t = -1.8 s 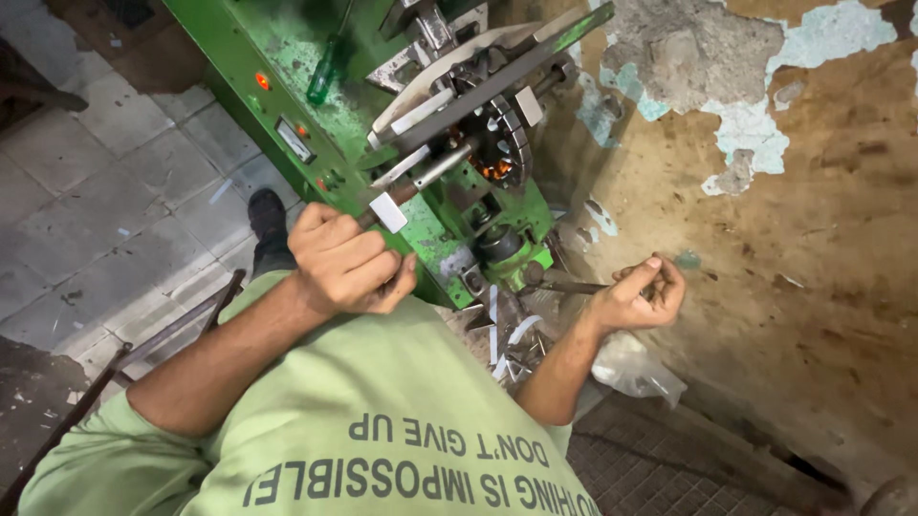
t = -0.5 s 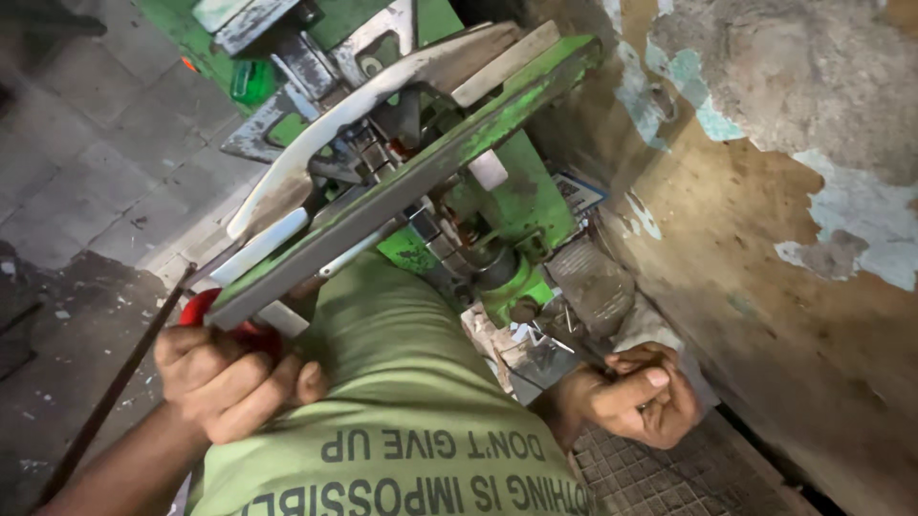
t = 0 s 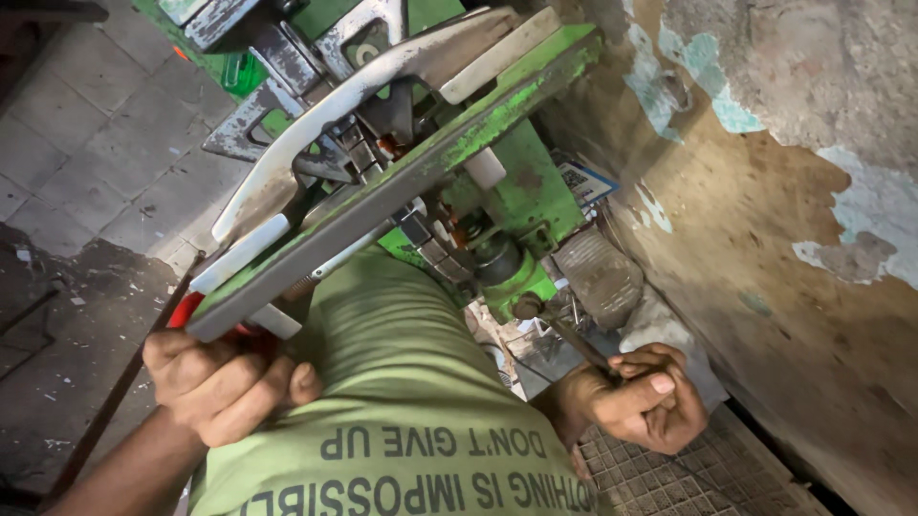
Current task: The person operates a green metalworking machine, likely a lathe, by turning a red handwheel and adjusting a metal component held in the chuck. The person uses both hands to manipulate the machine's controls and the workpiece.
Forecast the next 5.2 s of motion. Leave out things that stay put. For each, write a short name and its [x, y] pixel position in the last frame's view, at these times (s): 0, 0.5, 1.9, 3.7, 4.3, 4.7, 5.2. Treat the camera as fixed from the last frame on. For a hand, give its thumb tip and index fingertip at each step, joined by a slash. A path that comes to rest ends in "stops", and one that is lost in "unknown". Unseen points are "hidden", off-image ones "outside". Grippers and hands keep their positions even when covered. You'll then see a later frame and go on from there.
red handwheel: [221, 324] [220, 322] hidden [227, 358] stops
metal lever handle: [581, 344] [584, 348] [571, 312] [580, 364] stops
left hand: [295, 352]/[284, 361] [291, 346]/[282, 357] [280, 316]/[242, 335] unknown
right hand: [670, 377]/[662, 367] [671, 373]/[653, 363] [660, 323]/[662, 316] [385, 261]/[376, 203] [380, 248]/[346, 167] [372, 271]/[329, 176] [378, 277]/[350, 232]

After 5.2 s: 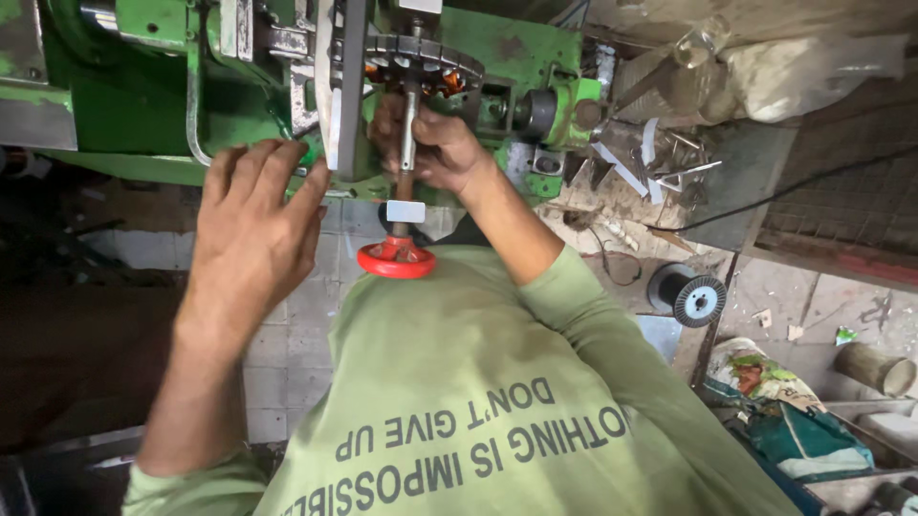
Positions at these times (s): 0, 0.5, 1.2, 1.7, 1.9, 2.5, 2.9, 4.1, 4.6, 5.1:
metal lever handle: [653, 77] [653, 77] [617, 176] [586, 225] stops
round slotted stator with copper windings: [419, 64] [419, 64] [431, 62] [454, 66] [442, 76] [451, 99] [467, 88] [456, 76] [448, 93] [444, 86]
left hand: [315, 211]/[323, 171] [480, 191]/[398, 97] [476, 144]/[391, 96] [490, 167]/[410, 108] [488, 166]/[412, 101] [474, 157]/[412, 107] [492, 159]/[432, 108] [488, 157]/[427, 102] [483, 179]/[417, 115] [479, 185]/[412, 123]
right hand: [423, 127]/[390, 128] [444, 136]/[402, 118] [617, 243]/[618, 237] [552, 172]/[542, 163] [475, 91]/[450, 16] [492, 14]/[470, 6] [460, 58]/[432, 30] [461, 38]/outside [441, 54]/[415, 3] [434, 28]/outside

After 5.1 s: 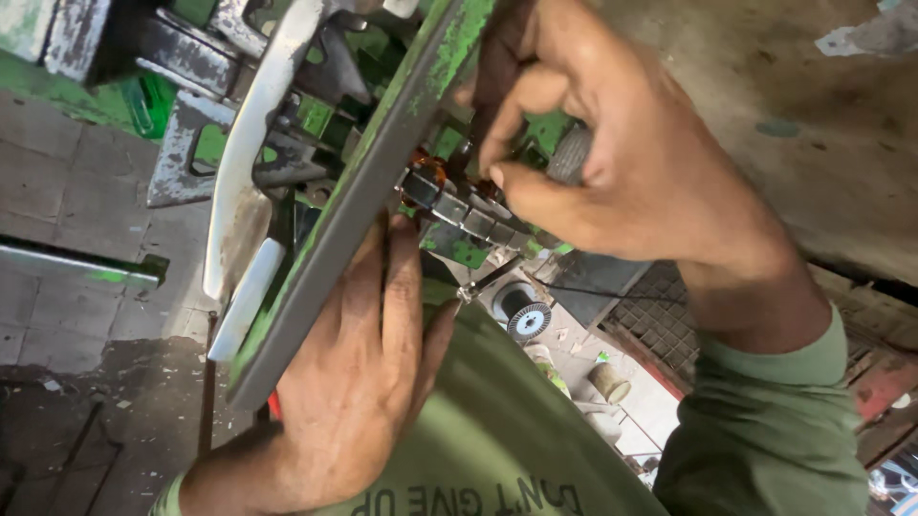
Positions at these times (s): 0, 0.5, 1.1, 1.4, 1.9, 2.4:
round slotted stator with copper windings: [459, 198] [457, 190] [464, 190] [471, 196] [480, 236] [493, 246]
left hand: [444, 315]/[397, 222] [448, 297]/[396, 210] [451, 302]/[400, 215] [451, 304]/[404, 214] [465, 321]/[417, 256] [476, 321]/[431, 247]
right hand: [496, 169]/[484, 77] [520, 161]/[525, 120] [564, 176]/[606, 139] [610, 177]/[645, 135] [514, 201]/[509, 161] [506, 194]/[504, 165]

